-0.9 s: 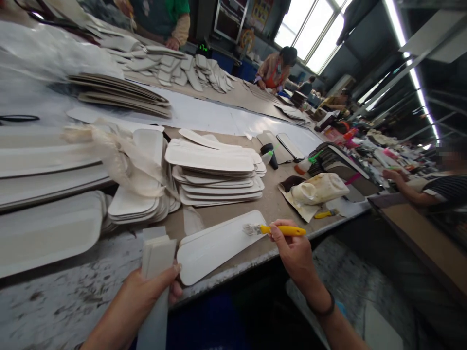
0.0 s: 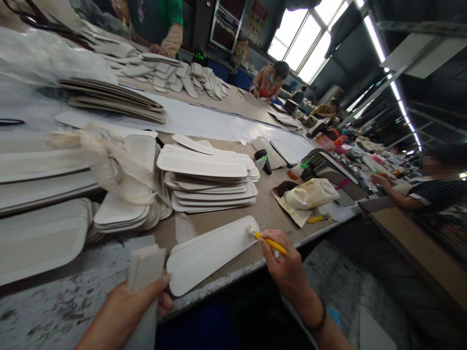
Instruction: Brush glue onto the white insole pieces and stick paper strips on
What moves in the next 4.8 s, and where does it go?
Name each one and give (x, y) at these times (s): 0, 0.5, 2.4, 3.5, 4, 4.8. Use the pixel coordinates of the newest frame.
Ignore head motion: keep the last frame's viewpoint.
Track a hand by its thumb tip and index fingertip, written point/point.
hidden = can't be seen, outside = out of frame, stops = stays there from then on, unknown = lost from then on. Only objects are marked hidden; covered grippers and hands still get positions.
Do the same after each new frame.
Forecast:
yellow-handled glue brush: (267, 241) (235, 260) (246, 295) (226, 313) (223, 255) (209, 247)
bundle of paper strips: (144, 292) (143, 307) (136, 310) (180, 342) (140, 303) (141, 292)
single paper strip: hidden hidden hidden (204, 301) (216, 275) (219, 264)
left hand: (176, 273)/(169, 297) (175, 270)/(169, 301) (173, 269)/(165, 274) (206, 320)/(207, 320) (177, 275)/(168, 294) (174, 272)/(169, 289)
right hand: (265, 242)/(261, 240) (235, 256)/(235, 256) (242, 299)/(238, 295) (209, 291)/(212, 296) (206, 260)/(212, 265) (192, 257)/(193, 256)

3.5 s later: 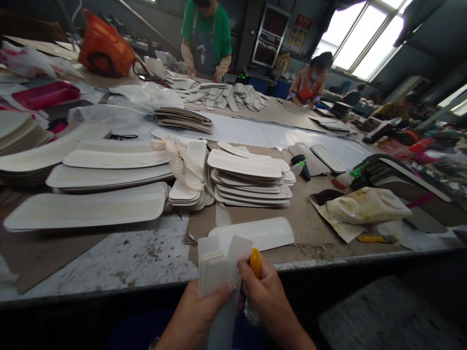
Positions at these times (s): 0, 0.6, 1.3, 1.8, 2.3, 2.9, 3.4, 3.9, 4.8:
yellow-handled glue brush: (254, 282) (254, 241) (241, 234) (249, 236) (303, 238) (300, 233) (298, 232) (310, 239) (311, 257)
bundle of paper strips: (217, 290) (192, 257) (193, 249) (194, 253) (196, 250) (198, 246) (197, 243) (197, 241) (182, 257)
single paper strip: (236, 267) (246, 255) (250, 250) (249, 250) (246, 240) stops
left hand: (238, 279)/(238, 287) (216, 246)/(209, 257) (214, 243)/(211, 253) (217, 242)/(207, 262) (218, 244)/(208, 267) (218, 242)/(206, 267) (216, 243)/(203, 273) (216, 243)/(207, 269) (209, 240)/(196, 256)
right hand: (241, 258)/(243, 269) (239, 242)/(244, 247) (227, 238)/(228, 239) (235, 243)/(237, 241) (284, 231)/(286, 235) (280, 227)/(281, 228) (281, 226)/(281, 228) (294, 225)/(295, 233) (288, 235)/(295, 241)

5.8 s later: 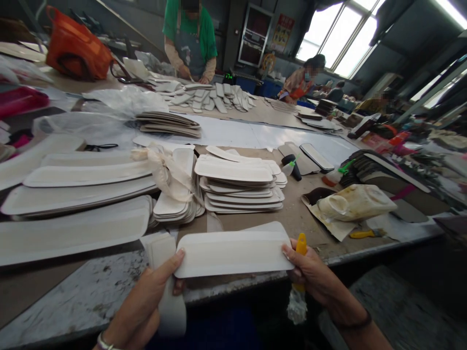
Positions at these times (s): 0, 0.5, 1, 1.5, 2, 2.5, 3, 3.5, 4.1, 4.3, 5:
yellow-handled glue brush: (299, 276) (294, 192) (252, 241) (271, 247) (304, 238) (241, 285) (235, 270) (252, 259) (281, 240) (286, 243) (293, 256)
bundle of paper strips: (166, 282) (178, 274) (187, 272) (183, 279) (170, 288) (171, 278) (167, 279) (170, 280) (171, 281) stops
white insole piece: (235, 253) (234, 178) (232, 204) stops
single paper strip: (235, 254) (234, 179) (232, 205) stops
left hand: (191, 247)/(179, 268) (202, 253)/(199, 259) (211, 254)/(205, 265) (205, 269)/(198, 286) (195, 271)/(178, 297) (195, 273)/(184, 301) (193, 272)/(185, 290) (192, 271)/(185, 288) (193, 271)/(185, 294) (193, 271)/(185, 290) (194, 273)/(185, 288)
right hand: (282, 244)/(286, 254) (275, 174)/(282, 186) (262, 221)/(251, 234) (263, 238)/(268, 243) (292, 230)/(295, 234) (231, 285)/(229, 279) (233, 264)/(233, 266) (244, 257)/(245, 259) (275, 235)/(277, 238) (277, 243)/(275, 243) (280, 251)/(277, 250)

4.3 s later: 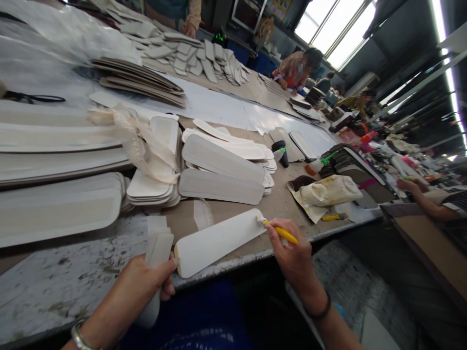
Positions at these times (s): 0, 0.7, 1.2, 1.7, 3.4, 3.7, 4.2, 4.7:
yellow-handled glue brush: (277, 229) (284, 241) (258, 246) (284, 237) (326, 227) (261, 241) (256, 238) (245, 245)
bundle of paper strips: (155, 270) (156, 272) (160, 268) (158, 268) hidden (165, 263) (161, 262) (164, 257)
right hand: (269, 229)/(266, 229) (272, 237)/(269, 235) (248, 250)/(245, 248) (275, 231)/(276, 232) (326, 219)/(315, 220) (267, 230)/(259, 236) (252, 231)/(248, 236) (249, 236)/(244, 241)

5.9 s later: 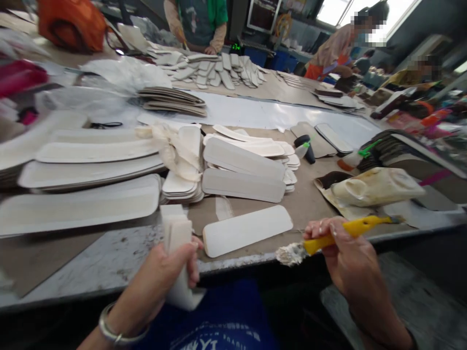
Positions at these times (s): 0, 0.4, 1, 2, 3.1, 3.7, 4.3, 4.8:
yellow-handled glue brush: (336, 236) (251, 269) (248, 264) (256, 233) (281, 228) (299, 218) (294, 216) (308, 220)
bundle of paper strips: (179, 255) (208, 291) (202, 290) (180, 272) (194, 260) (193, 256) (194, 259) (189, 254)
single paper strip: hidden hidden (215, 270) (254, 250) (256, 234) (244, 236) (248, 235) (243, 238)
left hand: (202, 242)/(201, 257) (239, 266)/(237, 301) (230, 257)/(229, 250) (201, 246)/(201, 248) (216, 240)/(205, 269) (215, 243)/(204, 272) (216, 241)/(206, 271) (213, 241)/(196, 269)
right hand: (325, 222)/(317, 236) (221, 256)/(230, 262) (221, 246)/(227, 254) (233, 239)/(245, 244) (260, 229)/(265, 231) (281, 215)/(281, 215) (280, 215)/(280, 216) (290, 209)/(291, 215)

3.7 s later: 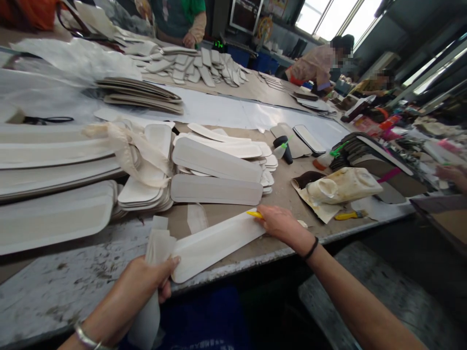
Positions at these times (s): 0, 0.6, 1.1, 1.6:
yellow-handled glue brush: (276, 220) (272, 218) (284, 222) (277, 254)
bundle of paper strips: (153, 277) (154, 281) (148, 276) (102, 297)
white insole piece: (218, 245) (218, 245) (217, 247) (194, 258)
single paper strip: (218, 245) (222, 243) (216, 247) (200, 254)
left hand: (183, 258)/(167, 295) (184, 255)/(169, 293) (179, 256)/(157, 293) (148, 266)/(118, 304)
right hand: (258, 218)/(259, 218) (258, 218)/(258, 219) (267, 211)/(268, 218) (259, 229)/(269, 236)

